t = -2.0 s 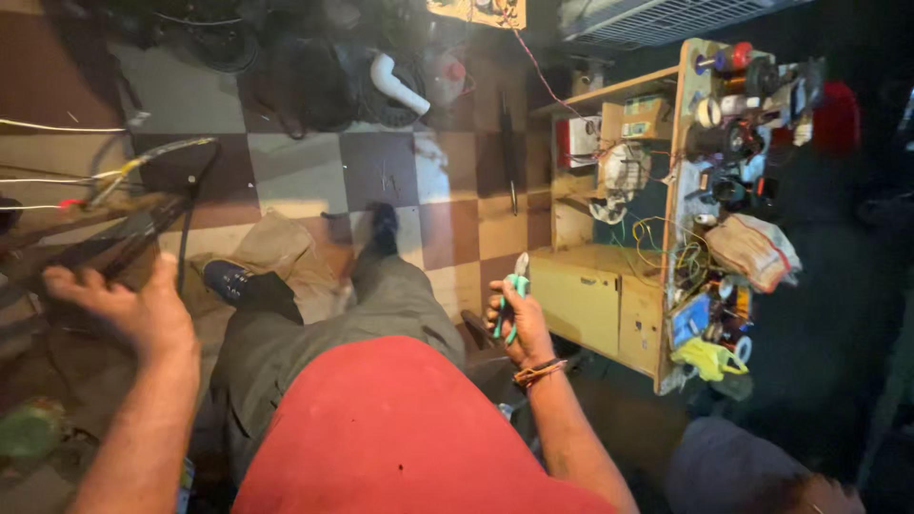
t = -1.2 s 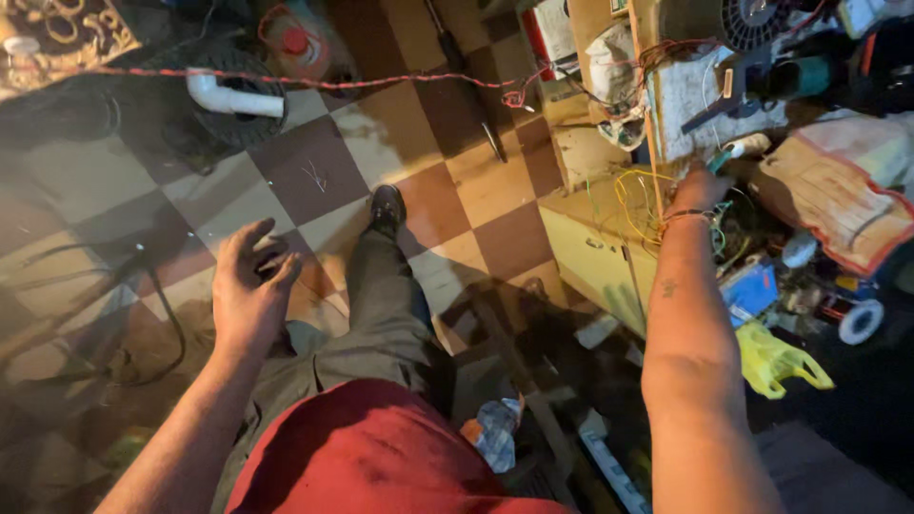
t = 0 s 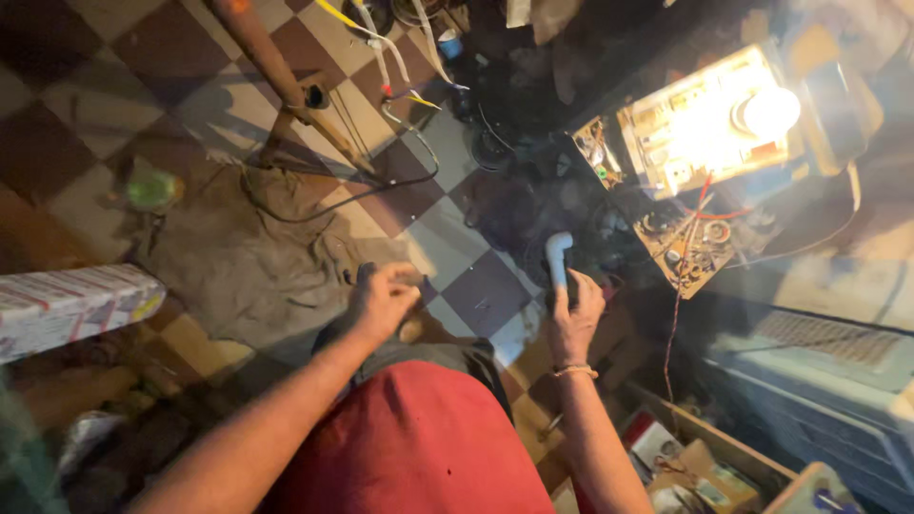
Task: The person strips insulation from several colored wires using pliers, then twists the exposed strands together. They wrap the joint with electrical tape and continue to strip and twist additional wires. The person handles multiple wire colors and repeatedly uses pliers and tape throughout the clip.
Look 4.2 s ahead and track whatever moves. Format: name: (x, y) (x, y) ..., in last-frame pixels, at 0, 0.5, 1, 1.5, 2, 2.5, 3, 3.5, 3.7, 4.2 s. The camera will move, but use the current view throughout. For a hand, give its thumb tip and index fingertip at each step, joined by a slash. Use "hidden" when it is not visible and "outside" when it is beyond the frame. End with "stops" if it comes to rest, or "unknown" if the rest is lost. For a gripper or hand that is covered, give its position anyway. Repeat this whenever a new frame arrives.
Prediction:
black electrical tape roll: hidden hidden hidden hidden hidden hidden hidden hidden outside (400, 117)
left hand: (415, 291)/(412, 270) (300, 82)/(328, 84) outside (57, 5)/(143, 14) (91, 30)/(154, 23) (99, 41)/(151, 26) (122, 57)/(179, 90) outside/(185, 1) outside (126, 41)/(172, 13)
right hand: (558, 287)/(566, 272) (518, 196)/(513, 184) (523, 107)/(515, 102) unknown

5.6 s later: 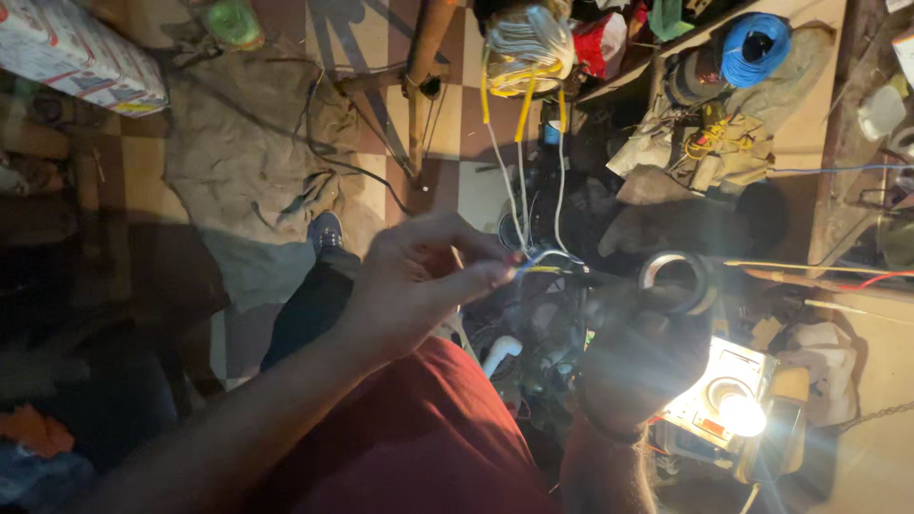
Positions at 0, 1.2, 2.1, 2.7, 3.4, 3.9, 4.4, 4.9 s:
black electrical tape roll: (674, 281) (474, 116) (424, 126) (488, 243) (483, 328) (497, 317) (500, 303) (491, 298)
white motor lead wires with yellow sleeves: (523, 178) (284, 134) (306, 162) (325, 161) (473, 196) (462, 191) (438, 178) (393, 169)
black cable with red, blue and yellow cores: (393, 193) (361, 244) (263, 187) (257, 187) (351, 203) (347, 202) (321, 195) (291, 192)
left hand: (504, 277)/(509, 262) (370, 205)/(358, 182) (366, 233)/(350, 221) (384, 270)/(355, 218) (476, 318)/(480, 290) (464, 319)/(467, 290) (456, 316)/(462, 291) (443, 304)/(434, 280)
right hand: (638, 293)/(656, 269) (499, 159)/(476, 140) (435, 152)/(423, 128) (468, 278)/(466, 249) (493, 369)/(479, 347) (504, 349)/(494, 339) (481, 339)/(489, 318) (485, 348)/(482, 325)

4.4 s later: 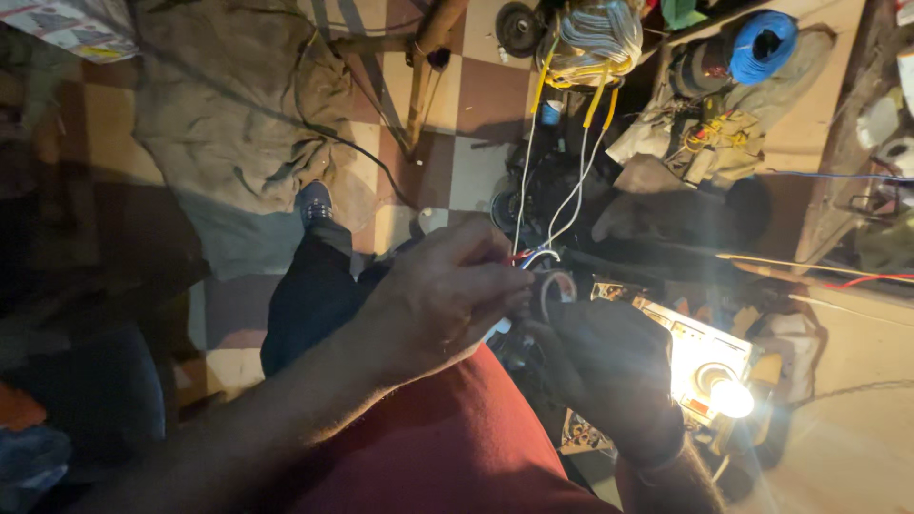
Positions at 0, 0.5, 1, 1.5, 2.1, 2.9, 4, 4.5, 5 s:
black electrical tape roll: (554, 293) (539, 287) (488, 204) (457, 207) (430, 225) (411, 203) hidden (443, 145) (450, 211)
white motor lead wires with yellow sleeves: (564, 178) (544, 169) (496, 156) (469, 149) (465, 135) (444, 102) (441, 83) (439, 68) (443, 97)
black cable with red, blue and yellow cores: (390, 177) (360, 173) (289, 182) (266, 190) (243, 181) (225, 188) (219, 181) (229, 181) (238, 175)
left hand: (521, 306)/(533, 282) (514, 294)/(508, 271) (436, 232)/(418, 200) (422, 224)/(412, 167) (413, 206)/(418, 181) (415, 194)/(413, 171) (433, 204)/(427, 166) (446, 219)/(443, 188) (432, 197)/(430, 168)
right hand: (533, 326)/(543, 307) (532, 334)/(528, 312) (493, 239)/(499, 237) (469, 233)/(461, 227) (442, 273)/(418, 226) (432, 239)/(420, 190) (463, 145)/(480, 161) (459, 180)/(461, 157) (451, 167)/(469, 142)

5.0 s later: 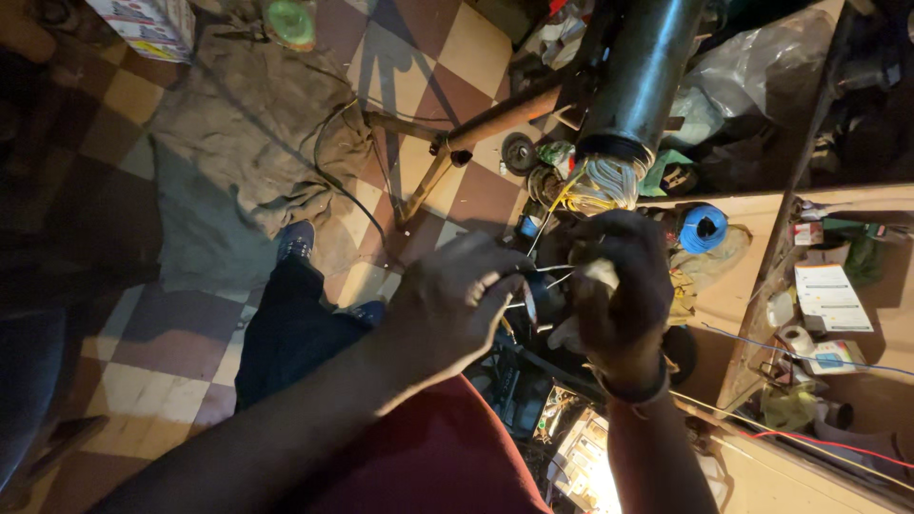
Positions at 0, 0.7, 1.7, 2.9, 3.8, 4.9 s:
black electrical tape roll: (537, 300) (538, 296) (773, 191) (627, 327) (611, 333) (666, 347)
white motor lead wires with yellow sleeves: (551, 221) (553, 223) (577, 243) (558, 271) (555, 277) (588, 276)
black cable with red, blue and yellow cores: (376, 226) (382, 223) (389, 214) (428, 236) (449, 239) (464, 264)
left hand: (520, 285)/(525, 265) (530, 289)/(536, 272) (544, 294)/(546, 280) (496, 317)/(496, 319) (496, 320)/(487, 289) (568, 354)/(565, 334)
right hand: (552, 270)/(563, 256) (565, 283)/(577, 271) (738, 170)/(708, 162) (602, 337)/(596, 339) (608, 351)/(590, 342) (591, 337)/(623, 363)

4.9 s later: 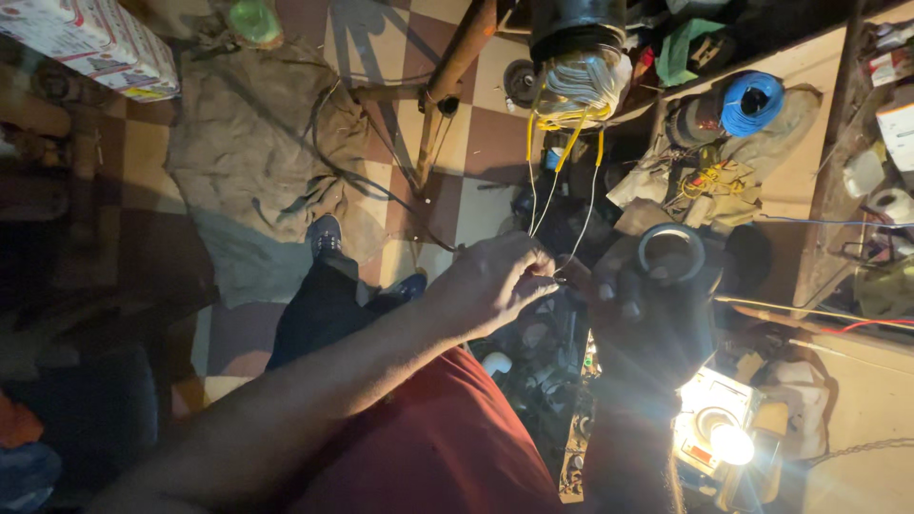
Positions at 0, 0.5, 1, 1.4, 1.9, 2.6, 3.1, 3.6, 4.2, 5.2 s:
black electrical tape roll: (670, 254) (664, 259) (721, 258) (733, 250) (711, 251) (655, 257) (555, 275) (549, 270) (550, 251) (577, 257)
white motor lead wires with yellow sleeves: (560, 193) (564, 202) (561, 189) (560, 184) (567, 187) (566, 156) (569, 164) stops
black cable with red, blue and yellow cores: (414, 217) (418, 217) (414, 207) (425, 210) (419, 203) (422, 153) (427, 157) (425, 162) (422, 164) (423, 175)
left hand: (557, 289)/(549, 268) (553, 275)/(551, 270) (541, 253)/(539, 238) (565, 255)/(579, 239) (567, 272)/(569, 254) (535, 230)/(536, 211) (536, 283)/(542, 262) (538, 270)/(540, 252) (531, 250)/(545, 217) (555, 239)/(563, 219)
right hand: (579, 264)/(621, 286) (693, 277)/(639, 277) (654, 274)/(676, 243) (777, 284)/(726, 282) (757, 278)/(707, 296) (619, 280)/(637, 267) (547, 303)/(549, 289) (542, 299)/(539, 296) (551, 268)/(535, 259) (602, 231)/(608, 217)

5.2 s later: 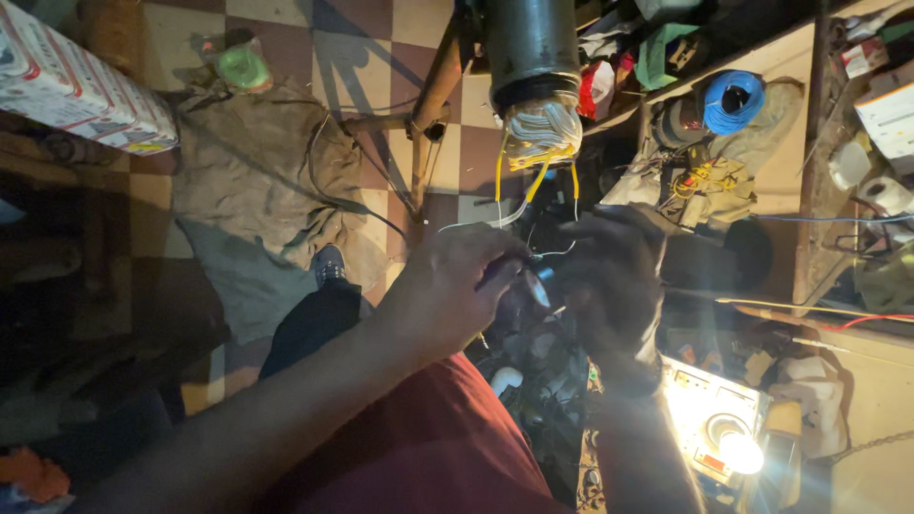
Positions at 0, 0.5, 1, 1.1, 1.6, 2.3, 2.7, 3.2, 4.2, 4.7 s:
black electrical tape roll: (538, 287) (543, 277) (552, 266) (555, 289) (555, 267) (557, 291) (568, 228) (571, 248) (616, 287) (653, 282)
white motor lead wires with yellow sleeves: (528, 203) (533, 204) (535, 206) (537, 207) (536, 207) (537, 211) (539, 208) (538, 205) (531, 225) (537, 220)
black cable with red, blue and yellow cores: (393, 226) (396, 235) (402, 236) (407, 238) (404, 242) (408, 242) (416, 237) (415, 236) (416, 248) (398, 235)
left hand: (519, 271)/(524, 252) (519, 286)/(528, 267) (538, 288)/(547, 268) (531, 285)/(542, 265) (537, 296)/(550, 270) (535, 289)/(544, 263) (544, 288)/(551, 265) (548, 284)/(558, 270) (501, 335)/(514, 316) (496, 270)/(503, 253)
right hand: (558, 261)/(562, 249) (562, 240)/(560, 245) (557, 249)/(556, 255) (572, 247)/(568, 246) (553, 258)/(563, 258) (578, 242)/(573, 242) (572, 247)/(560, 242) (587, 246)/(584, 234) (650, 310)/(612, 312) (666, 308)/(645, 292)

